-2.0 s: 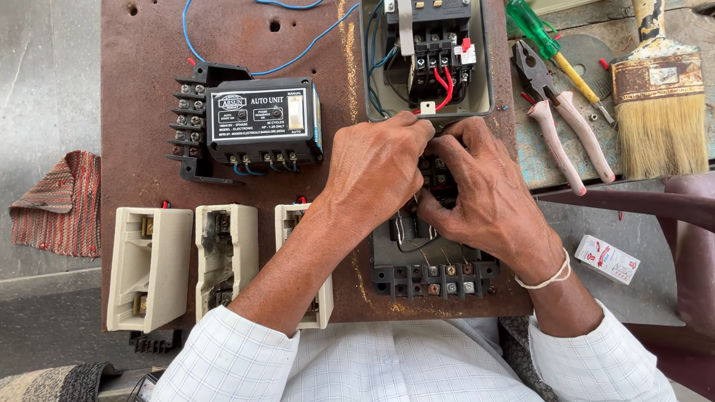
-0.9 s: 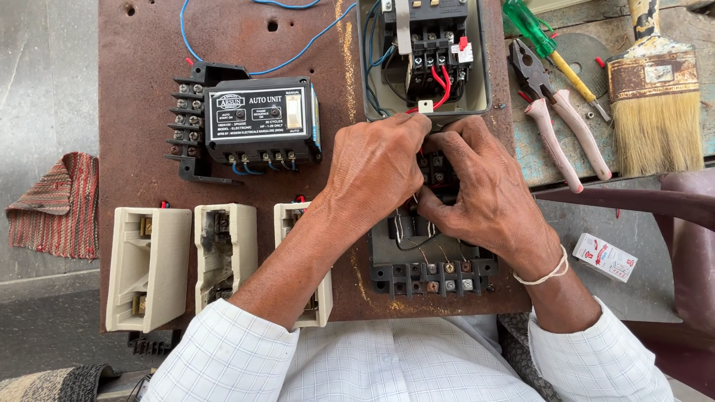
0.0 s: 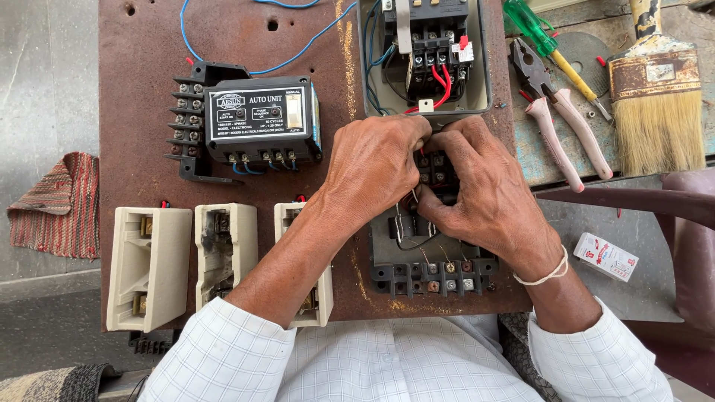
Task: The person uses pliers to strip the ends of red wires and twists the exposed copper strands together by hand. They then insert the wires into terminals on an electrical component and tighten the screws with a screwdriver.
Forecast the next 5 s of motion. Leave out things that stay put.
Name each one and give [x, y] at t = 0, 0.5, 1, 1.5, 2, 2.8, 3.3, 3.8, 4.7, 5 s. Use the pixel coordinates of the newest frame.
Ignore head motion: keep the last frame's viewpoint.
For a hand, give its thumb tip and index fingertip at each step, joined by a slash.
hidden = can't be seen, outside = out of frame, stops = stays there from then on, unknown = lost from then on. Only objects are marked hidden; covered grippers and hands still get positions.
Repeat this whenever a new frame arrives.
green-handled screwdriver with yellow shaft: [553, 53] [553, 53] [553, 53] [550, 34] [607, 0] [552, 83] [546, 85] [502, 115] [480, 123] [487, 126]
left hand: [410, 152]/[422, 140] [407, 157]/[421, 140] [408, 156]/[426, 139] [403, 151]/[426, 137] [413, 147]/[421, 146] [424, 188]/[421, 146] [427, 184]/[423, 147] [428, 186]/[425, 149] stops
right hand: [424, 194]/[432, 142] [421, 188]/[450, 127] [425, 191]/[449, 132] [559, 32]/[570, 22] [606, 4]/outside [558, 111]/outside [535, 97]/[700, 6] [477, 111]/[573, 20] [462, 119]/[524, 25] [459, 101]/[552, 33]

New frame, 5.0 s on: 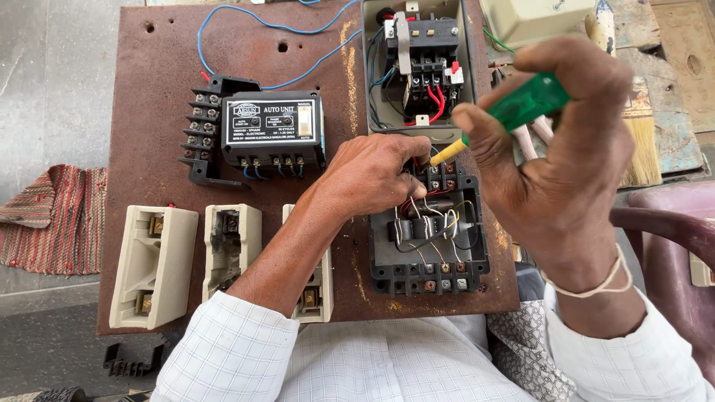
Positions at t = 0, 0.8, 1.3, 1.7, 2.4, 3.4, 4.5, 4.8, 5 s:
green-handled screwdriver with yellow shaft: [486, 125] [482, 115] [483, 112] [519, 124] hidden hidden hidden hidden hidden
open black electrical unit with screw terminals: [427, 229] [427, 228] [431, 229] [429, 248] [430, 251] [435, 243] stops
left hand: [424, 197]/[420, 170] [423, 195]/[423, 166] [427, 193]/[426, 158] [424, 214]/[424, 185] [428, 212]/[429, 180] [429, 210]/[431, 178] [424, 212]/[426, 182] [426, 210]/[422, 179] [427, 213]/[426, 172]
right hand: [461, 110]/[532, 58] [455, 97]/[522, 46] [475, 100]/[496, 61] [513, 145]/[521, 166] [483, 132]/[508, 153] [466, 95]/[456, 148] [460, 136]/[486, 175] [465, 97]/[450, 154] [482, 80]/[468, 145]

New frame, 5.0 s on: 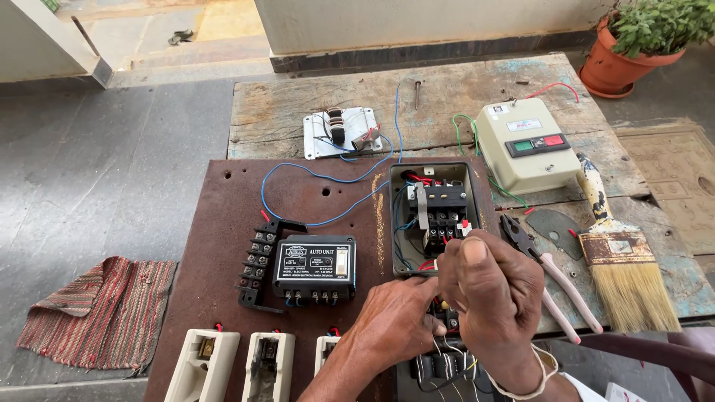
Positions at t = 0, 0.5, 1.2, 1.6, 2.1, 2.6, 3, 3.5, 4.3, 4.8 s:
green-handled screwdriver with yellow shaft: hidden hidden [514, 305] [512, 309] [535, 325] [513, 307] [510, 317] [532, 302] [523, 323] [524, 322]
red wires: hidden [430, 291] [437, 274] [429, 277] [434, 284] [437, 273] [439, 277] [444, 277] [443, 275] [439, 271]
left hand: [442, 334]/[440, 294] [411, 303]/[422, 282] [402, 301]/[413, 284] [398, 293]/[416, 290] [418, 302]/[428, 294] [418, 278]/[429, 266] [423, 281]/[432, 274] [422, 286]/[440, 274] [420, 284]/[428, 274] [417, 284]/[422, 275]
right hand: [477, 247]/[472, 289] [557, 224]/[545, 260] [445, 285]/[457, 284] [439, 289]/[454, 285] [450, 275]/[469, 286] [461, 287]/[468, 272] [449, 294]/[455, 284] [474, 287]/[480, 288] [467, 305]/[459, 287] [455, 301]/[450, 283]

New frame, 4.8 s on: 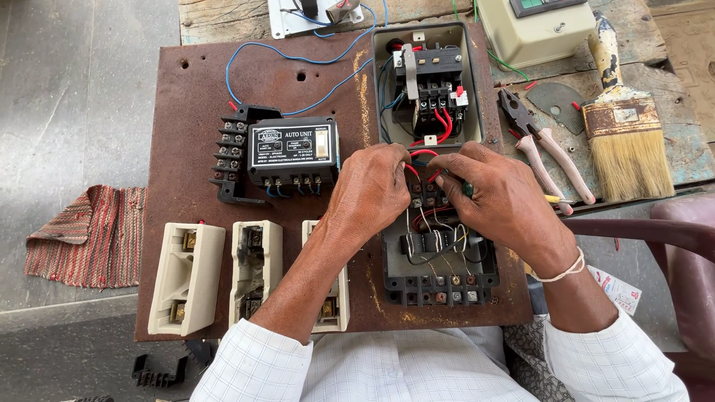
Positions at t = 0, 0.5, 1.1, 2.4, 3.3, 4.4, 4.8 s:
green-handled screwdriver with yellow shaft: [509, 195] [510, 193] [510, 192] [518, 178] [521, 176] [510, 186] [526, 169]
left hand: [400, 170]/[406, 160] [397, 169]/[404, 164] [401, 190]/[401, 163] [401, 193]/[401, 162] [398, 191]/[404, 167] [418, 220]/[408, 194] [424, 220]/[413, 187]
right hand: [439, 181]/[433, 163] [438, 180]/[436, 165] [439, 182]/[435, 164] [443, 187]/[422, 172] [443, 192]/[422, 173] [439, 190]/[427, 175] [498, 99]/[492, 114]

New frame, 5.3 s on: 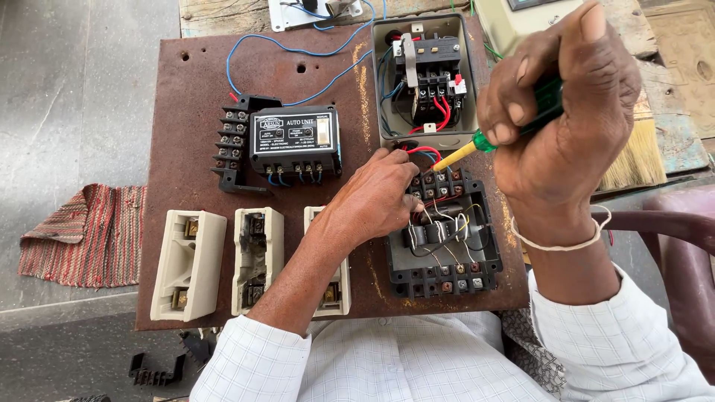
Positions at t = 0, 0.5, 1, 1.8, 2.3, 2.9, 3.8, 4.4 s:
green-handled screwdriver with yellow shaft: [497, 134] [494, 135] [491, 138] [459, 136] [459, 127] [447, 130] [456, 129] [451, 121]
right hand: [604, 40]/[532, 109] [613, 50]/[533, 110] [606, 51]/[532, 110] [425, 158]/[447, 80] [443, 132]/[448, 58] [415, 139]/[436, 70] [438, 125]/[479, 62] [447, 127]/[473, 70]

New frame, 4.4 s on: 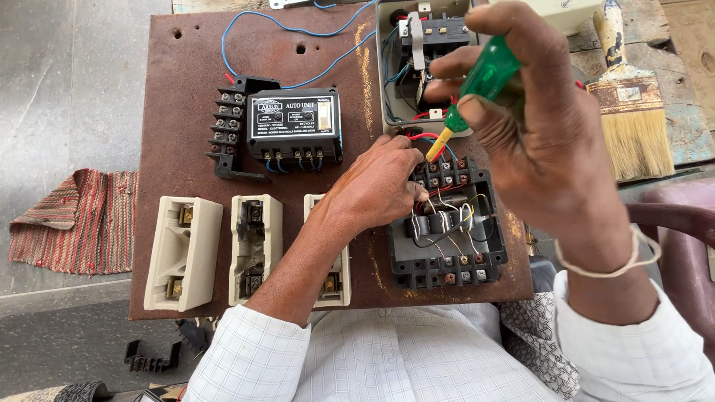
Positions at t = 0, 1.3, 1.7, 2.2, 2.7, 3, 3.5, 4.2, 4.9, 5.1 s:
green-handled screwdriver with yellow shaft: [466, 106] [460, 119] [461, 109] [448, 91] [462, 105] [454, 90] [461, 81] [458, 90] [473, 93] [469, 99]
red wires: [427, 135] hidden [425, 143] [413, 140] [424, 137] [415, 140] [422, 139] [427, 137] [427, 141] [428, 143]
left hand: [430, 200]/[419, 166] [420, 193]/[420, 163] [419, 199]/[417, 167] [415, 198]/[414, 166] [418, 197]/[418, 163] [417, 195]/[416, 168] [418, 193]/[416, 167] [422, 193]/[419, 163] [414, 195]/[416, 167] [416, 194]/[421, 165]
right hand: [460, 113]/[493, 50] [471, 116]/[473, 150] [537, 28]/[498, 97] [480, 68]/[487, 115] [531, 6]/[497, 90] [478, 52]/[480, 102] [510, 14]/[527, 86] [486, 1]/[476, 69] [528, 6]/[533, 90] [537, 6]/[508, 97]

